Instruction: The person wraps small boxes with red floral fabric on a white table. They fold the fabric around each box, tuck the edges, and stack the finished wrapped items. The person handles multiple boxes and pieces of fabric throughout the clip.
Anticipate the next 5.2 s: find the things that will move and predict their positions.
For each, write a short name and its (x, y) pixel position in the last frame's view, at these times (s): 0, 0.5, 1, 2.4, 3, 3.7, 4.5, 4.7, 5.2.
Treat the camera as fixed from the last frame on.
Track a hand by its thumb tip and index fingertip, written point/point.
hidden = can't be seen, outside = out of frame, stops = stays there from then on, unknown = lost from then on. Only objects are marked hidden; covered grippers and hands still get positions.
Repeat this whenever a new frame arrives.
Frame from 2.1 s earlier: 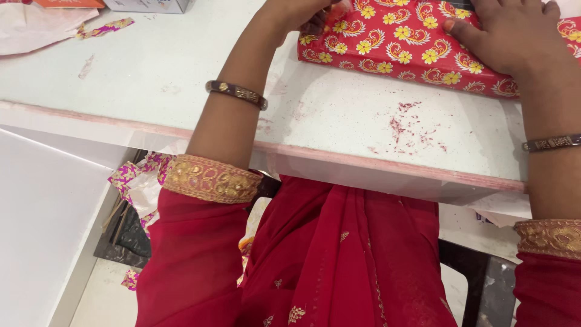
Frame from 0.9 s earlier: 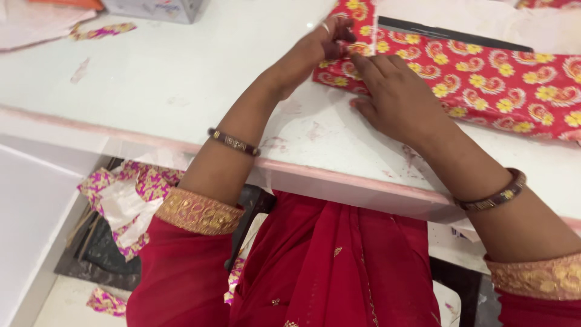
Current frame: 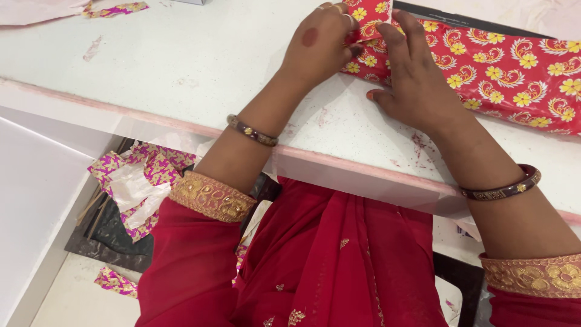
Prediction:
red floral wrapping sheet: (472, 68) (476, 68) (469, 69) (476, 73) (475, 66) (399, 15) (399, 40) (435, 52) (441, 48)
flat black and red box: (458, 20) (463, 21) (466, 24) (464, 26) (452, 27) outside (378, 14) (413, 22) (432, 18)
left hand: (355, 46)/(351, 31) (367, 40)/(362, 39) unknown
right hand: (371, 98)/(382, 25) (367, 100)/(383, 26) (379, 84)/(382, 49) (373, 91)/(385, 44) (373, 86)/(376, 47) (370, 81)/(353, 63) (382, 145)/(365, 103) (433, 179)/(429, 121) (430, 149)/(455, 118)

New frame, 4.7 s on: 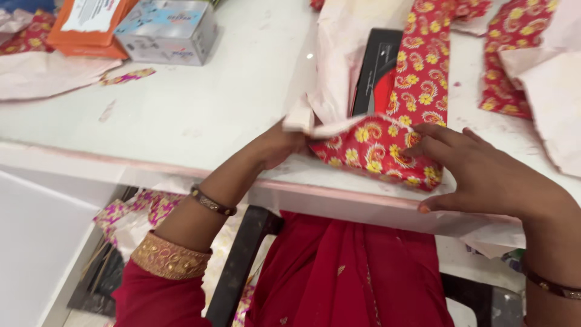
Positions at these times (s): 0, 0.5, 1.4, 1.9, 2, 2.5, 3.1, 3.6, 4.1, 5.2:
red floral wrapping sheet: (399, 95) (403, 92) (415, 88) (417, 88) (413, 88) (411, 92) (416, 91) (410, 91) (408, 92) (416, 91)
flat black and red box: (378, 74) (391, 70) (398, 74) (395, 75) (391, 76) (389, 79) (394, 76) (390, 73) (388, 77) (397, 74)
left hand: (319, 143)/(325, 111) (318, 127)/(328, 106) (387, 197)/(407, 149) (343, 166)/(366, 134) (335, 164)/(352, 131) (321, 129)/(319, 136) (328, 160)/(333, 137) (321, 169)/(322, 149) (295, 130)/(291, 125) (357, 102)/(348, 77)
right hand: (416, 203)/(405, 152) (408, 176)/(426, 148) (425, 155)/(434, 141) (410, 164)/(367, 138) (408, 167)/(358, 146) (399, 166)/(352, 151) (398, 165)/(362, 144) (399, 164)/(354, 149) (399, 166)/(351, 153) (399, 163)/(358, 132)

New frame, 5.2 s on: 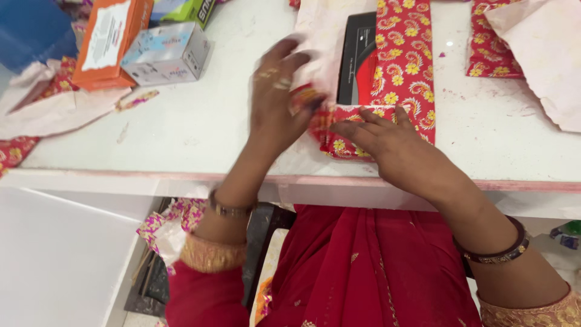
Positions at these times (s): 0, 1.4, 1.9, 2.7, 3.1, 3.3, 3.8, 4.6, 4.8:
red floral wrapping sheet: (381, 74) (378, 71) (379, 72) (381, 70) (382, 70) (381, 72) (393, 61) (381, 59) (381, 58)
flat black and red box: (358, 62) (355, 60) (355, 61) (355, 47) (356, 42) (355, 45) (362, 34) hidden hidden
left hand: (323, 98)/(307, 77) (256, 114)/(236, 93) (265, 122)/(266, 131) (348, 85)/(333, 86) (322, 98)/(316, 77) (338, 153)/(321, 118) (357, 133)/(344, 90) (385, 149)/(387, 105) (408, 179)/(389, 108)
right hand: (383, 149)/(335, 126) (376, 144)/(341, 132) (376, 147)/(340, 134) (376, 148)/(331, 133) (375, 145)/(339, 129) (370, 146)/(340, 125) (380, 144)/(348, 119) (404, 131)/(400, 76) (422, 104)/(418, 69)

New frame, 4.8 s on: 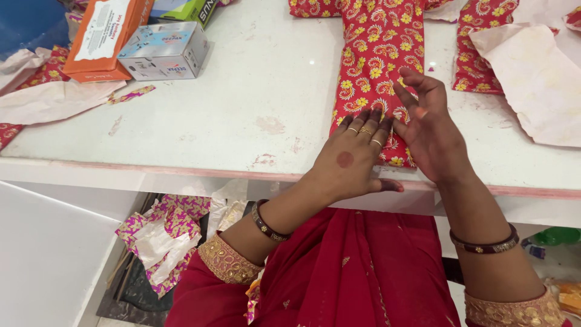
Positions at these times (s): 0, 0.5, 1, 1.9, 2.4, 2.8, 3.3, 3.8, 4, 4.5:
red floral wrapping sheet: (379, 71) (379, 68) (392, 67) (360, 77) (377, 94) (364, 93) (360, 91) (360, 80) (354, 81) (352, 79)
left hand: (398, 184)/(384, 117) (405, 185)/(387, 125) (346, 162)/(359, 129) (341, 163)/(347, 142) (286, 147)/(293, 115) (272, 131)/(284, 99) (282, 123)/(300, 91) (311, 115)/(308, 84) (301, 110)/(304, 80) (302, 107)/(303, 79)
right hand: (416, 113)/(413, 83) (495, 85)/(488, 77) (432, 123)/(438, 97) (388, 12)/outside (444, 45)/outside (359, 152)/(348, 112) (369, 104)/(372, 76) (380, 90)/(385, 65) (427, 64)/(431, 38) (388, 65)/(390, 55)

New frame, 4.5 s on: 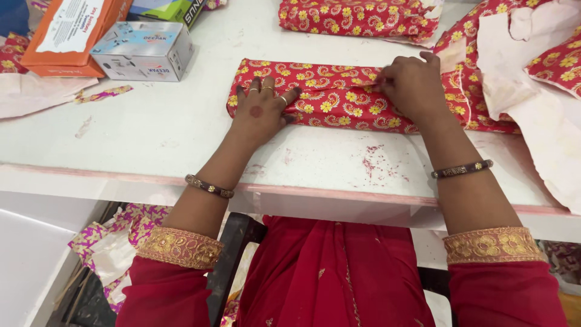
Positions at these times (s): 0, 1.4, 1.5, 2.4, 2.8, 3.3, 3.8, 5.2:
red floral wrapping sheet: (345, 95) (346, 96) (345, 95) (348, 93) (346, 96) (335, 94) (333, 93) (323, 84)
left hand: (294, 118)/(298, 90) (320, 90)/(308, 78) (319, 86)/(309, 78) (352, 89)/(314, 64) (353, 92)/(317, 68) (350, 87)/(329, 62) (369, 93)/(401, 90) (320, 124)/(344, 109)
right hand: (378, 86)/(380, 77) (365, 93)/(374, 86) (367, 92)/(375, 91) (371, 107)/(363, 94) (420, 108)/(420, 93) (411, 120)/(405, 113) (409, 121)/(407, 116) (421, 100)/(407, 94)

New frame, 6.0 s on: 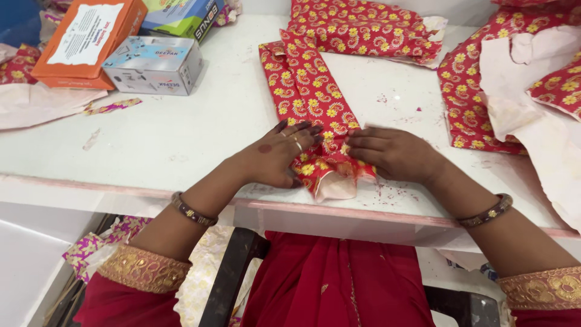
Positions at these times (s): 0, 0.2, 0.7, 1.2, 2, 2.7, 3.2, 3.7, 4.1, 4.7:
red floral wrapping sheet: (313, 114) (317, 114) (316, 101) (313, 96) (340, 80) (386, 2) outside (344, 19) (323, 7) (323, 7)
left hand: (296, 183)/(318, 137) (289, 195)/(315, 155) (306, 143)/(300, 130) (307, 129)/(293, 92) (305, 101)/(288, 74) (338, 45)/(331, 24) (367, 165)/(378, 137) (359, 163)/(374, 142) (361, 157)/(370, 139) (358, 162)/(368, 144)
right hand: (367, 157)/(350, 150) (364, 158)/(356, 153) (349, 126)/(357, 125) (340, 123)/(338, 109) (329, 141)/(331, 101) (409, 10)/outside outside outside/(411, 11) outside (326, 35)/(336, 3)

